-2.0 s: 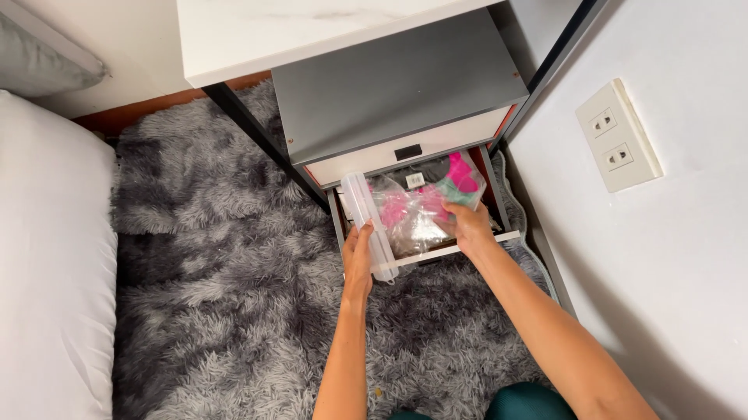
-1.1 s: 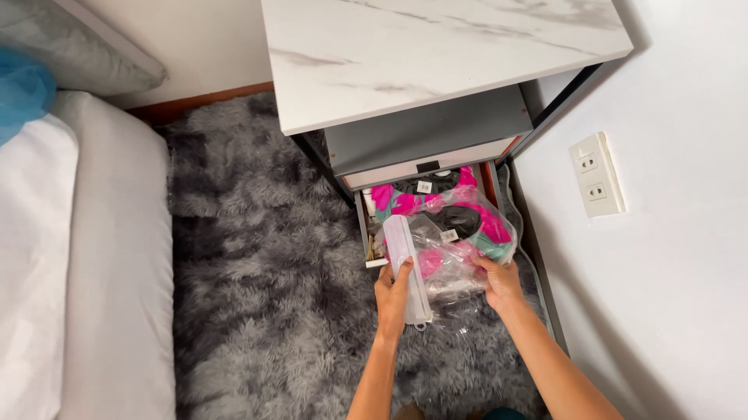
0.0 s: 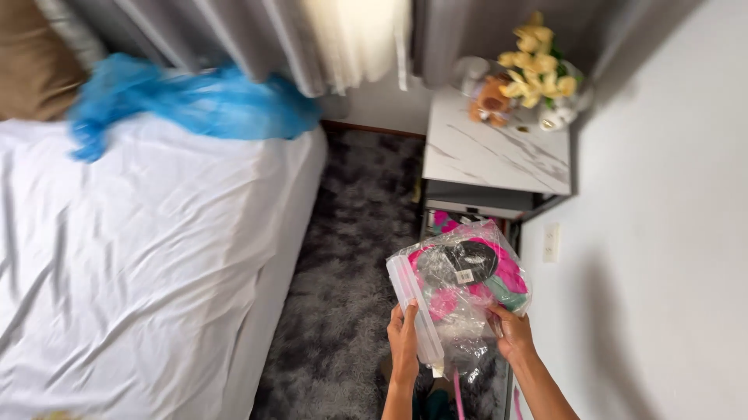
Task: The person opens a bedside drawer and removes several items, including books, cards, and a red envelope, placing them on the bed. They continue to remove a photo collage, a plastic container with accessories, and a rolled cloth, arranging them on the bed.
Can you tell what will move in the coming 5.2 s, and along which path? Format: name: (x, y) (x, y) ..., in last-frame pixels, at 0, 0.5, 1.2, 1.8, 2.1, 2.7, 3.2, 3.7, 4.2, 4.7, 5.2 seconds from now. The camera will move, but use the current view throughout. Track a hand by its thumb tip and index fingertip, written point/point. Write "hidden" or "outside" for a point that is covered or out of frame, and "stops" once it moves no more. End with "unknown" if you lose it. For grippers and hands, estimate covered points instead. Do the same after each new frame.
long translucent plastic case: (415, 309) (314, 372) outside outside outside outside outside outside outside outside hidden
feather mask in clear plastic bag: (463, 283) (379, 301) (244, 370) (195, 361) (154, 350) (128, 365) (117, 360) stops
left hand: (413, 301)/(419, 295) outside outside outside outside outside outside outside outside outside (514, 316)/(473, 242)
right hand: (488, 305)/(496, 302) (382, 354)/(386, 346) outside (96, 402)/(106, 387) (7, 411)/(32, 389) outside outside outside outside outside (715, 334)/(713, 271)

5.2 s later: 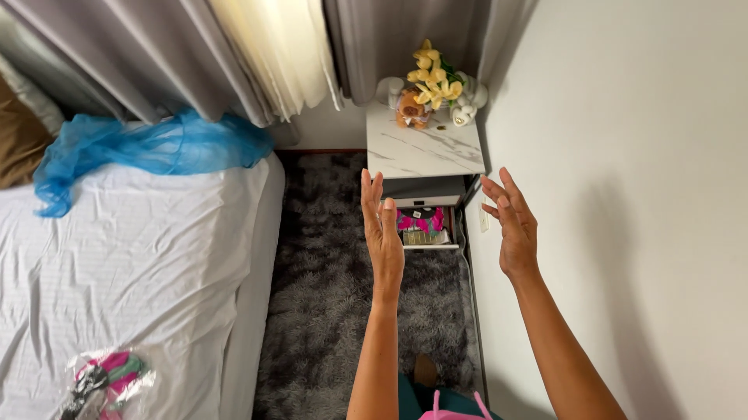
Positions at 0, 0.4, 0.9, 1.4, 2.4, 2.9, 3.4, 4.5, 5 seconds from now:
black mask with pink and teal feathers: (420, 220) (420, 220) (420, 220) (420, 220) (415, 219) (424, 233) (404, 240) (394, 239) (384, 255)
clear box with yellow compartments: (417, 238) (417, 238) (417, 238) (417, 238) (417, 238) hidden hidden (428, 235) (432, 244)
left hand: (388, 203)/(363, 171) (390, 161)/(380, 144) (380, 153)/(376, 147) (395, 194)/(393, 193) (402, 212)/(393, 213) (408, 237)/(408, 237) (395, 229)/(396, 227) (386, 232)/(386, 231) (376, 244)/(377, 242)
right hand: (504, 200)/(504, 171) (494, 173)/(497, 161) (455, 163)/(458, 158) (440, 201)/(441, 198) (433, 215)/(441, 212) (436, 222)/(444, 217) (436, 218)/(442, 212) (430, 226)/(435, 226) (440, 234)/(442, 237)

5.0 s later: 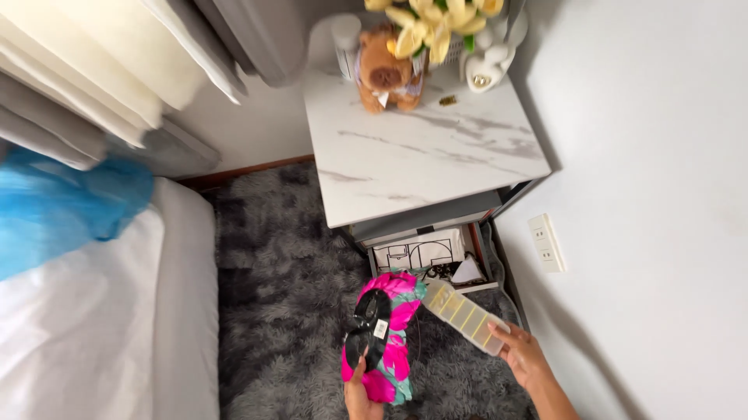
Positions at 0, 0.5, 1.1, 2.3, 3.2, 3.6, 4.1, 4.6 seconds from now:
black mask with pink and teal feathers: (382, 334) (377, 367) (327, 374) outside outside outside outside outside
clear box with yellow compartments: (465, 317) (477, 388) outside hidden hidden hidden hidden hidden
left hand: (362, 358)/(364, 348) outside/(354, 416) outside unknown
right hand: (490, 328)/(491, 322) (512, 406)/(511, 401) outside unknown

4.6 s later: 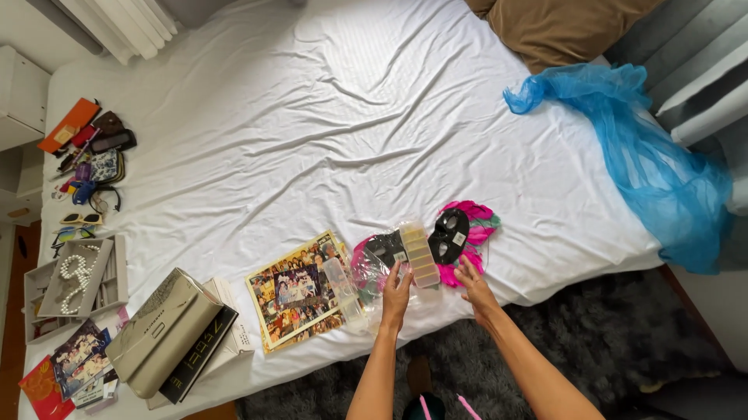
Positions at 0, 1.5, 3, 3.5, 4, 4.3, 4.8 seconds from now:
clear box with yellow compartments: (418, 254) (438, 270) stops
left hand: (413, 271)/(399, 259) outside outside outside outside outside outside
right hand: (453, 269)/(463, 255) outside outside outside outside outside outside

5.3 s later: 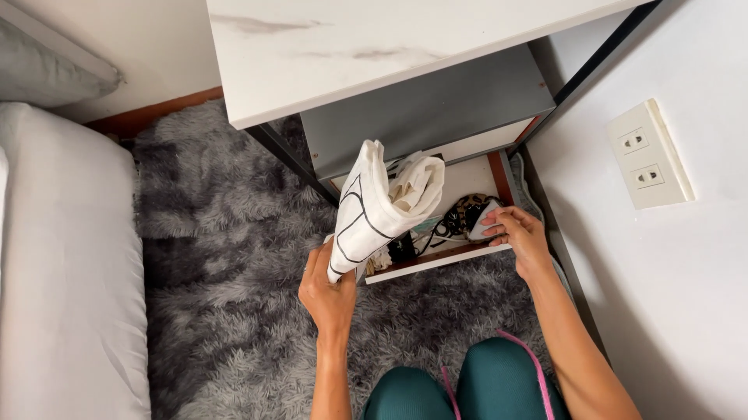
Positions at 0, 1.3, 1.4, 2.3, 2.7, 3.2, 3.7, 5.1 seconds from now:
folded white cloth with black lines: (380, 208) (343, 231) (343, 232) (350, 235) (265, 333) hidden hidden hidden
bundle of brown card and small packets: (400, 247) (377, 254) (372, 258) (383, 258) outside hidden hidden hidden
left hand: (342, 257)/(338, 237) (316, 277)/(306, 265) (315, 277)/(305, 265) (307, 304)/(289, 283) unknown
right hand: (496, 210)/(488, 217) (389, 254)/(389, 227) (367, 272)/(379, 235) (385, 242)/(390, 220) outside/(279, 369) unknown

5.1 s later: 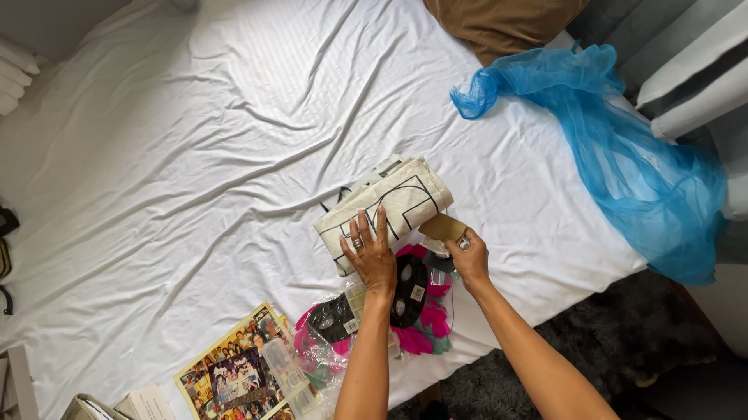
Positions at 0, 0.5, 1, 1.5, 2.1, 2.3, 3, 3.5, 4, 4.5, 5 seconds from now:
bundle of brown card and small packets: (442, 239) (414, 234) (376, 212) (381, 233) (381, 233) (381, 233) (381, 233) (381, 233) hidden hidden hidden
left hand: (381, 243)/(380, 209) (382, 260)/(368, 236) (374, 253)/(366, 223) (381, 284)/(366, 254) outside outside unknown
right hand: (446, 241)/(451, 232) (414, 231)/(420, 224) (379, 223)/(390, 191) (430, 236)/(440, 207) outside outside unknown

